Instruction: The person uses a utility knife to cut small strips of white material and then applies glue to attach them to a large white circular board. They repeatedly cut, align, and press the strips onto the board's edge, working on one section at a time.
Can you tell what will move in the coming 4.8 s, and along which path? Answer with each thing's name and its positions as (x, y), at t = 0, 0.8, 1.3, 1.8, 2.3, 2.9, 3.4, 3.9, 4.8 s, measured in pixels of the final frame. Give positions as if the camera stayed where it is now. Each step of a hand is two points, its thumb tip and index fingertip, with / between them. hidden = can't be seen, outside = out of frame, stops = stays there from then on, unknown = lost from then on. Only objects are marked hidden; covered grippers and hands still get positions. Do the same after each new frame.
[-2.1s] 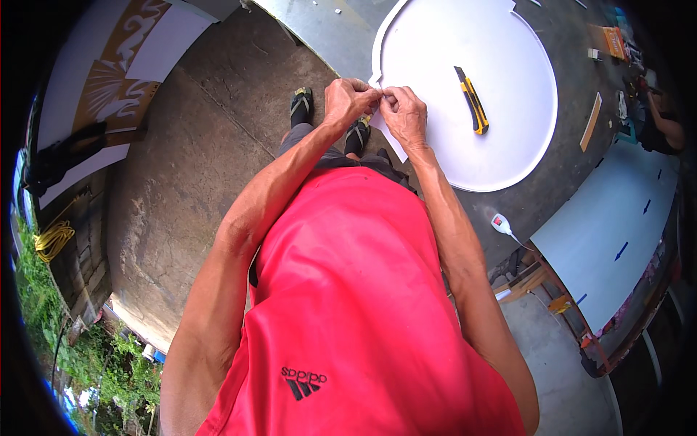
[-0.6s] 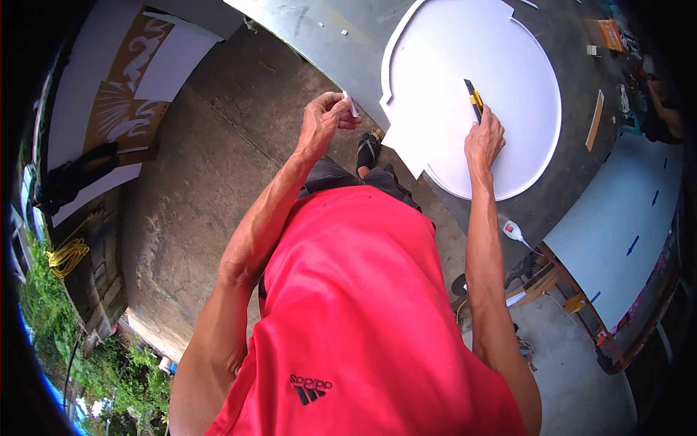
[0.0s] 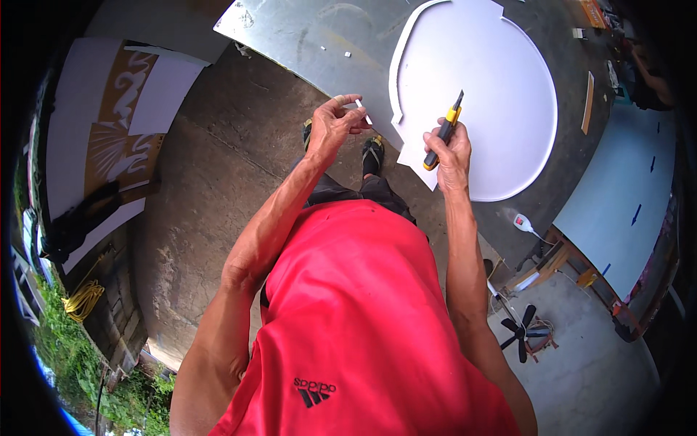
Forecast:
yellow and black utility knife: (444, 132) (369, 119) (366, 124) (363, 119) (362, 117) (360, 115) (361, 118) (364, 129) (367, 75)
small white strip: (363, 111) (351, 92) (351, 95) (349, 96) (349, 97) (351, 96) (353, 96) (349, 98) (359, 102)
left hand: (363, 107)/(360, 98) (347, 99)/(345, 94) (347, 104)/(347, 93) (349, 105)/(348, 92) (348, 104)/(349, 92) (349, 103)/(349, 94) (352, 104)/(351, 94) (346, 101)/(344, 92) (353, 102)/(359, 100)
right hand: (427, 133)/(437, 123) (351, 116)/(365, 116) (359, 131)/(372, 123) (358, 129)/(370, 118) (358, 130)/(369, 122) (356, 134)/(366, 126) (356, 137)/(366, 130) (355, 139)/(369, 137) (360, 114)/(363, 105)

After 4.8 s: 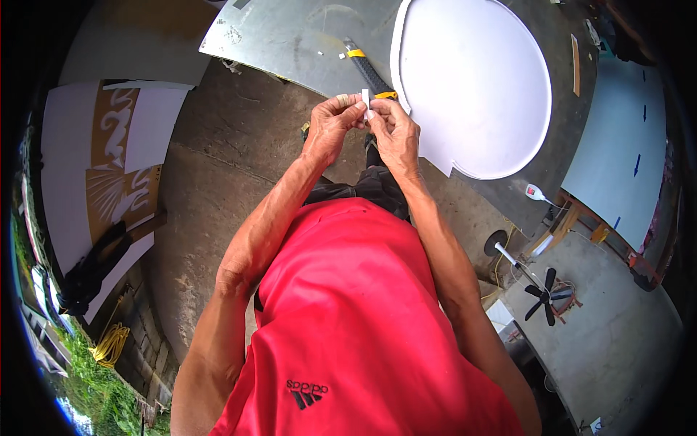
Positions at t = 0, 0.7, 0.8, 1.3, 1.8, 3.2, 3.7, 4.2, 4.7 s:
small white strip: (366, 102) (405, 128) (406, 128) (413, 128) (411, 125) (403, 116) (400, 117) (404, 117) (406, 116)
left hand: (360, 104)/(365, 101) (396, 124)/(392, 123) (398, 124)/(394, 121) (397, 124)/(392, 120) (405, 125)/(398, 123) (403, 118)/(396, 115) (393, 117)/(382, 109) (402, 120)/(393, 108) (402, 116)/(391, 107)
right hand: (370, 114)/(371, 105) (415, 131)/(419, 126) (414, 131)/(417, 125) (417, 132)/(419, 124) (413, 130)/(414, 123) (414, 124)/(415, 125) (414, 126)/(417, 128) (415, 125)/(417, 127) (422, 119)/(415, 114)

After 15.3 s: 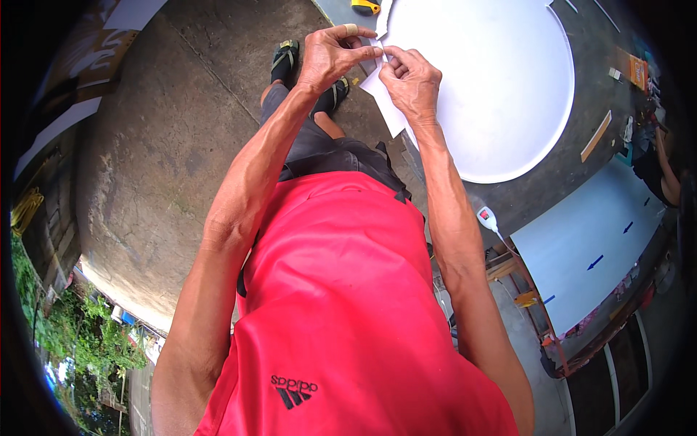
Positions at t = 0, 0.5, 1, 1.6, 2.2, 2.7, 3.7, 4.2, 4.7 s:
yellow and black utility knife: (365, 7) (365, 7) (365, 7) (365, 7) outside (330, 10) (334, 20) (337, 24) (344, 30)
small white strip: (383, 54) (382, 53) (382, 53) (342, 31) (326, 11) (327, 9) (327, 9) (329, 10) (322, 12)
left hand: (379, 52)/(373, 36) (379, 52)/(373, 37) (378, 52)/(373, 37) (347, 36)/(348, 38) (320, 13)/(317, 13) (318, 13)/(314, 11) (321, 11)/(315, 12) (320, 12)/(314, 12) (316, 14)/(321, 15)
right hand: (386, 65)/(384, 52) (384, 63)/(384, 51) (382, 63)/(383, 50) (356, 47)/(358, 36) outside (345, 40)/(355, 41) (342, 42)/(355, 44) (339, 43)/(356, 48) (342, 47)/(361, 51)

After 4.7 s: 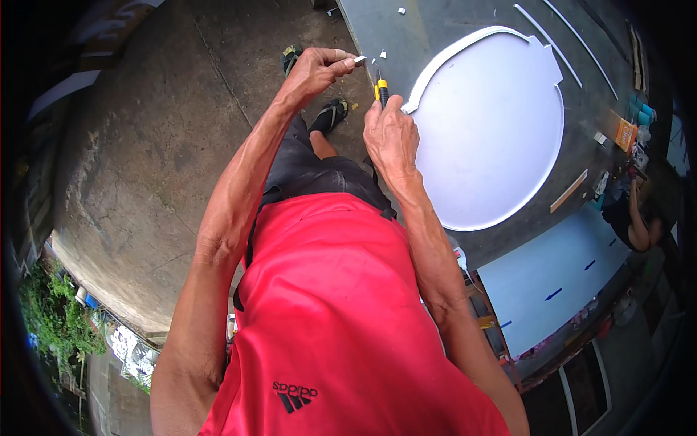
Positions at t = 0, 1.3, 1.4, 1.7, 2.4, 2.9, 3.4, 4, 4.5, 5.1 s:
yellow and black utility knife: (382, 94) (433, 35) (433, 35) hidden hidden hidden hidden hidden hidden hidden
small white strip: (359, 59) (416, 141) (416, 134) (402, 119) (405, 112) (403, 114) (405, 114) (404, 121) (402, 119) (402, 114)
left hand: (355, 62)/(357, 61) (415, 139)/(405, 133) (410, 134)/(403, 129) (401, 121)/(394, 114) (404, 114)/(399, 108) (397, 109)/(389, 98) (400, 113)/(394, 104) stops
right hand: (373, 104)/(388, 111) (415, 149)/(419, 145) (415, 140)/(419, 138) (402, 129)/(406, 131) (405, 123)/(408, 122) (403, 124)/(408, 124) (402, 124)/(408, 124) (405, 132)/(410, 123) (404, 132)/(408, 124) (404, 126)/(408, 122)

